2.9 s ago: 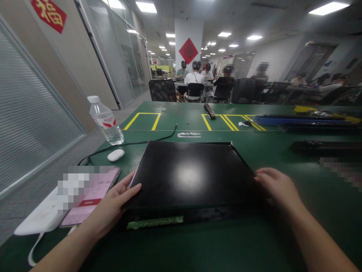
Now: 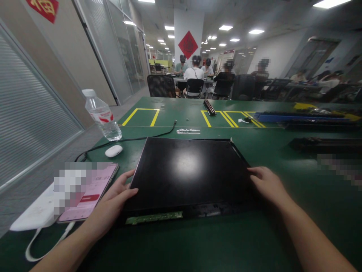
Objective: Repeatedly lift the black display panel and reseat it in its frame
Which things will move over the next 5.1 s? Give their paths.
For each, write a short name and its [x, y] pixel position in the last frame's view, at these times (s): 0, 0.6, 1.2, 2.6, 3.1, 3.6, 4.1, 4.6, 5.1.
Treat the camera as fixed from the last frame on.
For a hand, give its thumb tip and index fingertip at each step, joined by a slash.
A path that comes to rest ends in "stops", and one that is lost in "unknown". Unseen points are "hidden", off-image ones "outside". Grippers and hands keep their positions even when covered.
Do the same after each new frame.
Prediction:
left hand: [145, 188]/[141, 168] [143, 184]/[140, 167] [141, 184]/[141, 169] [144, 189]/[144, 174] [142, 189]/[142, 171] [142, 209]/[149, 185] [141, 208]/[153, 190] [143, 199]/[149, 186] [136, 188]/[142, 180]

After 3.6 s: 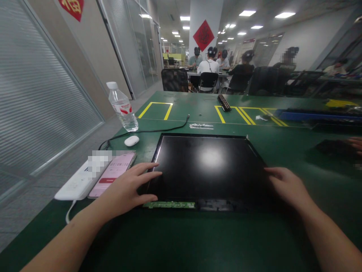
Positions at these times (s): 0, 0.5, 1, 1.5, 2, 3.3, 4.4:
left hand: [157, 196]/[163, 175] [155, 194]/[166, 179] [158, 187]/[162, 175] [151, 176]/[156, 169] [150, 175]/[157, 170] [152, 173]/[152, 160] [157, 176]/[156, 158]

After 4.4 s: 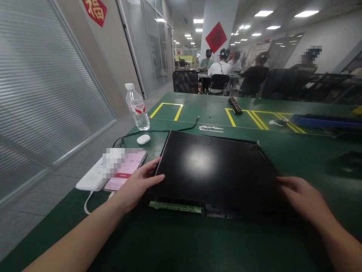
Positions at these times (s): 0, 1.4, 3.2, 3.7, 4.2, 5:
black display panel: [214, 166] [217, 159] hidden hidden [308, 165] [308, 164]
left hand: [167, 175]/[166, 158] [161, 167]/[161, 147] [169, 188]/[177, 175] stops
right hand: [283, 182]/[277, 181] [287, 176]/[285, 174] unknown

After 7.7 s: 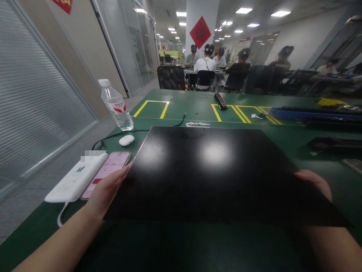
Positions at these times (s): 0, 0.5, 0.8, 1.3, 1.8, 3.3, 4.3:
black display panel: [214, 166] [189, 163] [182, 161] [192, 162] [195, 164] [196, 161] [198, 162]
left hand: [137, 167]/[146, 158] [131, 170]/[135, 151] [132, 169]/[137, 150] [147, 168]/[143, 154] [153, 168]/[149, 156] [149, 171]/[151, 152] [153, 174]/[153, 155]

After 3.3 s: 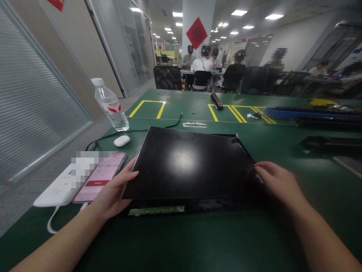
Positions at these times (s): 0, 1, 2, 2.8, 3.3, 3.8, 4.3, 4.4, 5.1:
left hand: [144, 172]/[147, 152] [149, 175]/[148, 155] [147, 179]/[146, 163] [149, 179]/[146, 164] [150, 180]/[147, 164] [149, 188]/[150, 165] [144, 203]/[154, 182] [145, 203]/[155, 182] [147, 200]/[155, 183]

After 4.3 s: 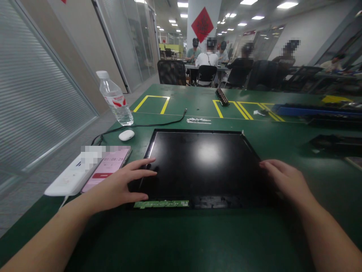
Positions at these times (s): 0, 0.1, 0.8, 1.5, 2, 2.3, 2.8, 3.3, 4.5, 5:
left hand: [149, 196]/[158, 176] [149, 196]/[159, 176] [151, 193]/[159, 177] [144, 171]/[147, 162] [144, 171]/[147, 163] [143, 173]/[145, 168] [142, 173]/[147, 168] [142, 173]/[147, 168] [143, 164]/[148, 155] [153, 178]/[148, 155]
right hand: [264, 162]/[260, 166] [264, 163]/[260, 166] [264, 163]/[260, 166] [266, 166]/[259, 164] [263, 168]/[257, 166] stops

